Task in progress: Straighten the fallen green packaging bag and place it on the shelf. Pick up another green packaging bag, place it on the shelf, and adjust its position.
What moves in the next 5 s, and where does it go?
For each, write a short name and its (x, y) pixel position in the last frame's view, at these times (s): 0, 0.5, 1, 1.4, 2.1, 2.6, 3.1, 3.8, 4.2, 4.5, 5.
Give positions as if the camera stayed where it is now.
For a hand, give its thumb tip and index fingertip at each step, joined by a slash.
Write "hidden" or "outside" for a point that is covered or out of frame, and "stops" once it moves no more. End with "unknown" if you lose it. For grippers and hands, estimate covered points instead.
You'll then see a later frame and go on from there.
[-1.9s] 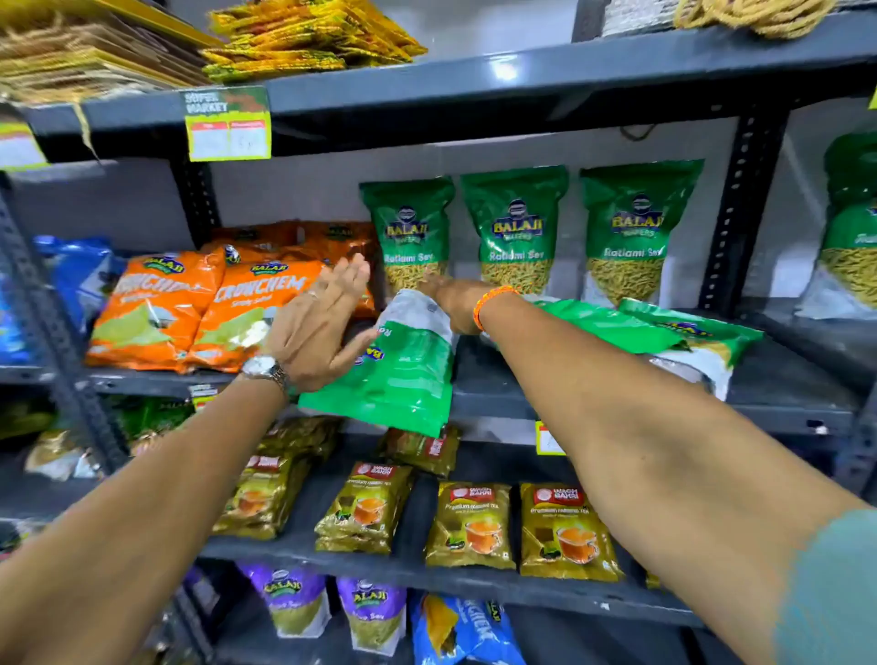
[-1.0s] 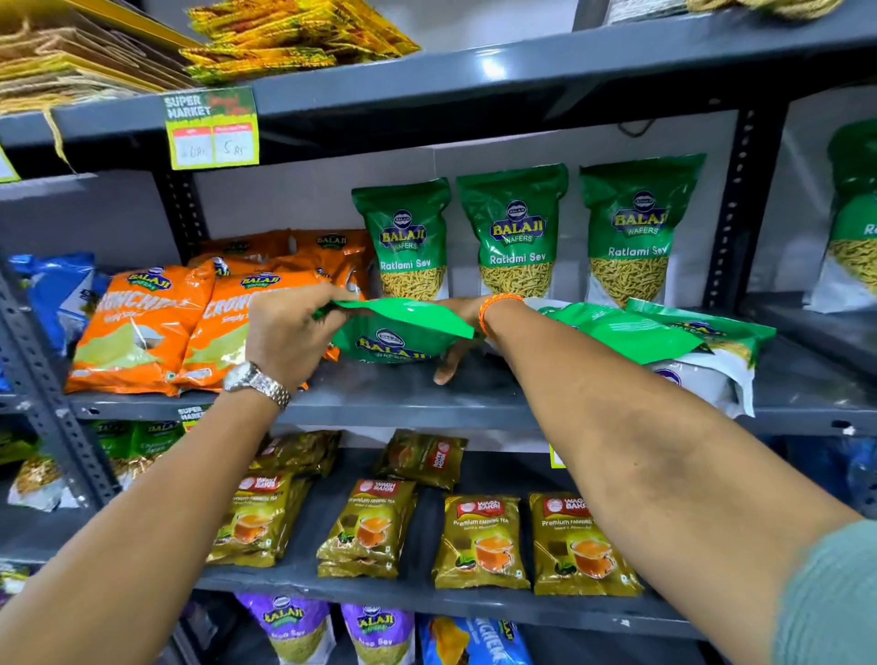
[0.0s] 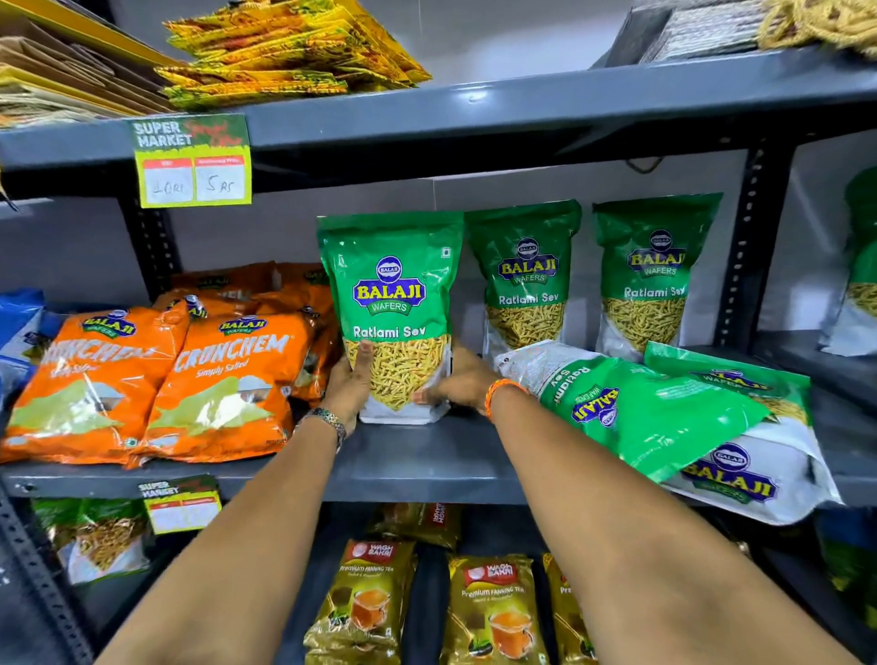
green Balaji Ratlami Sev bag: (393, 318) (384, 328) (369, 339) stops
green Balaji Ratlami Sev bag: (623, 407) (623, 407) (623, 407) (623, 407) (604, 405) (597, 397) (567, 351) (536, 313) (536, 314) (535, 320) (541, 331)
left hand: (374, 337)/(376, 344) (364, 354)/(368, 350) (343, 369)/(349, 363) (347, 368)/(343, 366) (552, 435)/(537, 357) (540, 418)/(537, 355) (550, 425)/(525, 374) (539, 370)/(501, 345) (530, 370)/(502, 345) (526, 379)/(503, 352) (528, 397)/(499, 368)
right hand: (409, 404)/(433, 361) (403, 419)/(430, 365) (387, 435)/(426, 375) (389, 436)/(431, 376) (701, 466)/(643, 390) (703, 417)/(672, 393) (624, 274)/(607, 266) (560, 313)/(567, 293) (553, 338)/(555, 323) (553, 342)/(564, 328) (557, 356)/(570, 345)

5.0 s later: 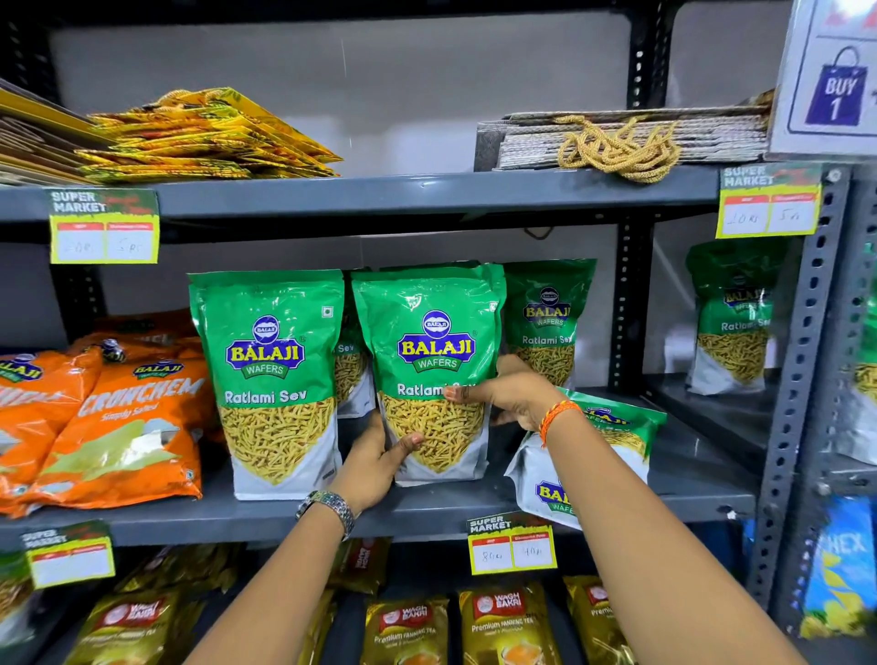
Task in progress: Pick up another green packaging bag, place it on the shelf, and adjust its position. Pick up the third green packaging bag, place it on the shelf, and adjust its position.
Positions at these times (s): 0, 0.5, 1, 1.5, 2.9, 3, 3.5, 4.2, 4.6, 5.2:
green Balaji Ratlami Sev bag: (586, 452) (586, 452) (586, 452) (590, 458) (582, 353) (579, 355) (572, 355) (577, 361) (583, 369) (584, 370)
left hand: (420, 434)/(401, 407) (412, 443)/(392, 416) (417, 440)/(372, 419) (553, 451)/(517, 457) (563, 432)/(505, 390) (566, 439)/(505, 392) (575, 447)/(529, 406) (579, 459)/(524, 413) (585, 471)/(530, 420) (560, 469)/(525, 417)
right hand: (442, 396)/(457, 386) (432, 401)/(458, 384) (480, 392)/(492, 376) (598, 407)/(643, 411) (589, 335)/(641, 291) (586, 338)/(638, 296) (566, 429)/(565, 399) (571, 441)/(570, 414) (578, 452)/(576, 422) (594, 461)/(597, 413)

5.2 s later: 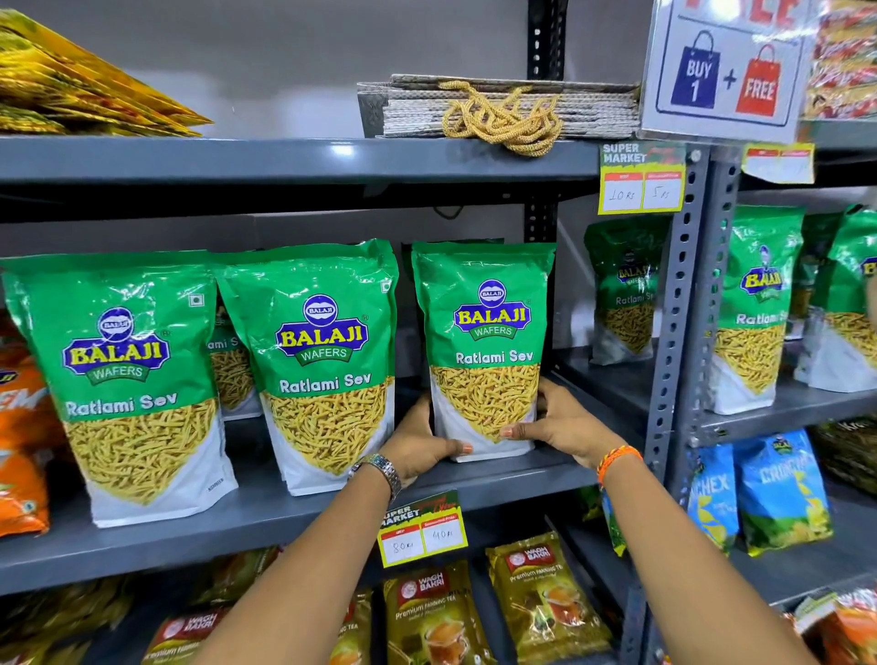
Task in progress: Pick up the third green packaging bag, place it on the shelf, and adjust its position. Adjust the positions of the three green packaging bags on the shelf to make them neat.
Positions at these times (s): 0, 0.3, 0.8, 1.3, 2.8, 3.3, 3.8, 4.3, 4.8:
green Balaji Ratlami Sev bag: (127, 392) (127, 392) (127, 392) (127, 392) (127, 392) (135, 386) (148, 382) stops
left hand: (470, 450)/(438, 400) (469, 449)/(435, 403) (337, 446)/(291, 421) (349, 472)/(294, 423) (341, 471)/(287, 426) (205, 497)/(75, 436) (218, 492)/(90, 413) (227, 485)/(100, 406) (222, 490)/(96, 413)
right hand: (502, 438)/(505, 391) (502, 437)/(504, 389) (502, 434)/(510, 379) (501, 436)/(501, 382) (499, 442)/(505, 382) (443, 429)/(530, 357) (469, 464)/(539, 375) (440, 444)/(541, 374) (447, 451)/(540, 374)

